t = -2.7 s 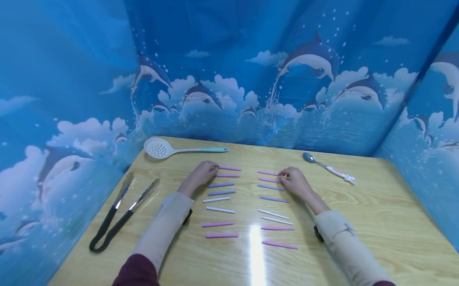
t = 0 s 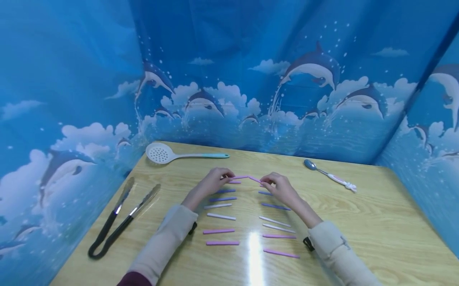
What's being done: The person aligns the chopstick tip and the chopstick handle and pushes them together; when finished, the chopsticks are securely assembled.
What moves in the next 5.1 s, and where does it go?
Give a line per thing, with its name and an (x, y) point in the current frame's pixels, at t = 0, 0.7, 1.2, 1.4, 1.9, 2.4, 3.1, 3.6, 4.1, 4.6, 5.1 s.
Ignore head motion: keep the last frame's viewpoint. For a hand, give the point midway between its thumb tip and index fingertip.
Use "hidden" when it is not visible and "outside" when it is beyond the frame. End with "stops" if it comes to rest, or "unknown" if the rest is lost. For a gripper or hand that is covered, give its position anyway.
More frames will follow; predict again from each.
right hand: (260, 184) (260, 184) (259, 184) (259, 184) (258, 184) (259, 180) (263, 178) (263, 180) (263, 179) (263, 179) (272, 182)

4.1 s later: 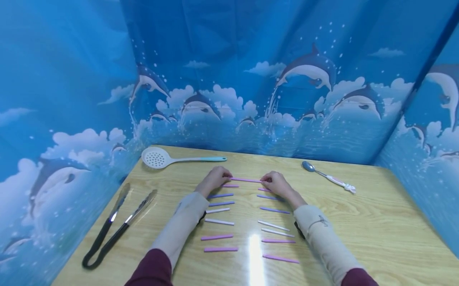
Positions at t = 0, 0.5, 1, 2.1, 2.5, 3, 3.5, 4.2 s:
pink chopstick tip: (267, 191) (267, 191) (267, 191) (269, 189) (262, 187) (259, 188) stops
right hand: (261, 182) (261, 182) (270, 185) (269, 189) (262, 188) stops

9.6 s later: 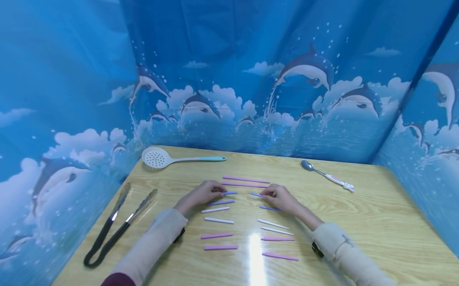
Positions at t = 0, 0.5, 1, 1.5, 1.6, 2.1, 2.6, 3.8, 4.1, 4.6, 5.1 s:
blue chopstick tip: (263, 196) (254, 195) (253, 195) (253, 194) (252, 194) (253, 193) (253, 192) (253, 190) (252, 190) (256, 188) (256, 191)
right hand: (261, 196) (254, 196) (254, 196) (253, 195) (253, 195) (253, 194) (253, 193) (253, 191) (252, 191) (257, 190) (259, 192)

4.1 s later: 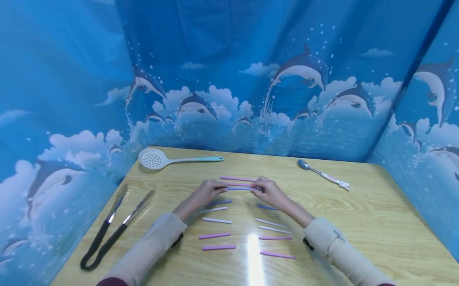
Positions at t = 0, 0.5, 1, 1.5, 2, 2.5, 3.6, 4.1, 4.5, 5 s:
blue chopstick handle: (219, 203) (219, 203) (219, 203) (219, 203) (219, 203) (219, 203) (218, 202) (225, 198) (229, 200) (229, 201)
blue chopstick tip: (270, 208) (270, 208) (270, 208) (270, 208) (270, 208) (270, 208) (270, 207) (261, 205) (253, 204) (250, 202)
left hand: (228, 189) (226, 188) (225, 189) (226, 190) (225, 189) (221, 190) (217, 204) (222, 200) (225, 202) (226, 201)
right hand: (249, 190) (255, 189) (257, 192) (258, 192) (257, 191) (262, 193) (269, 209) (261, 206) (253, 206) (252, 204)

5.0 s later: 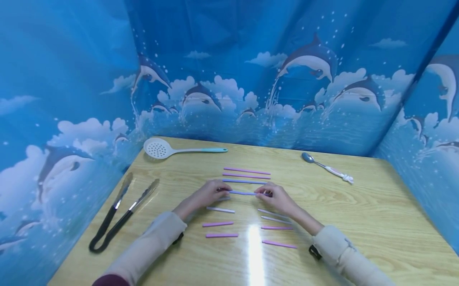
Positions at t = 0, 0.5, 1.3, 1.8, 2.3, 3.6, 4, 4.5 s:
left hand: (230, 193) (232, 191) (232, 190) (231, 188) (230, 186) (227, 187) (224, 187) (219, 197)
right hand: (255, 196) (254, 194) (255, 191) (256, 190) (259, 190) (259, 190) (266, 189) (269, 208)

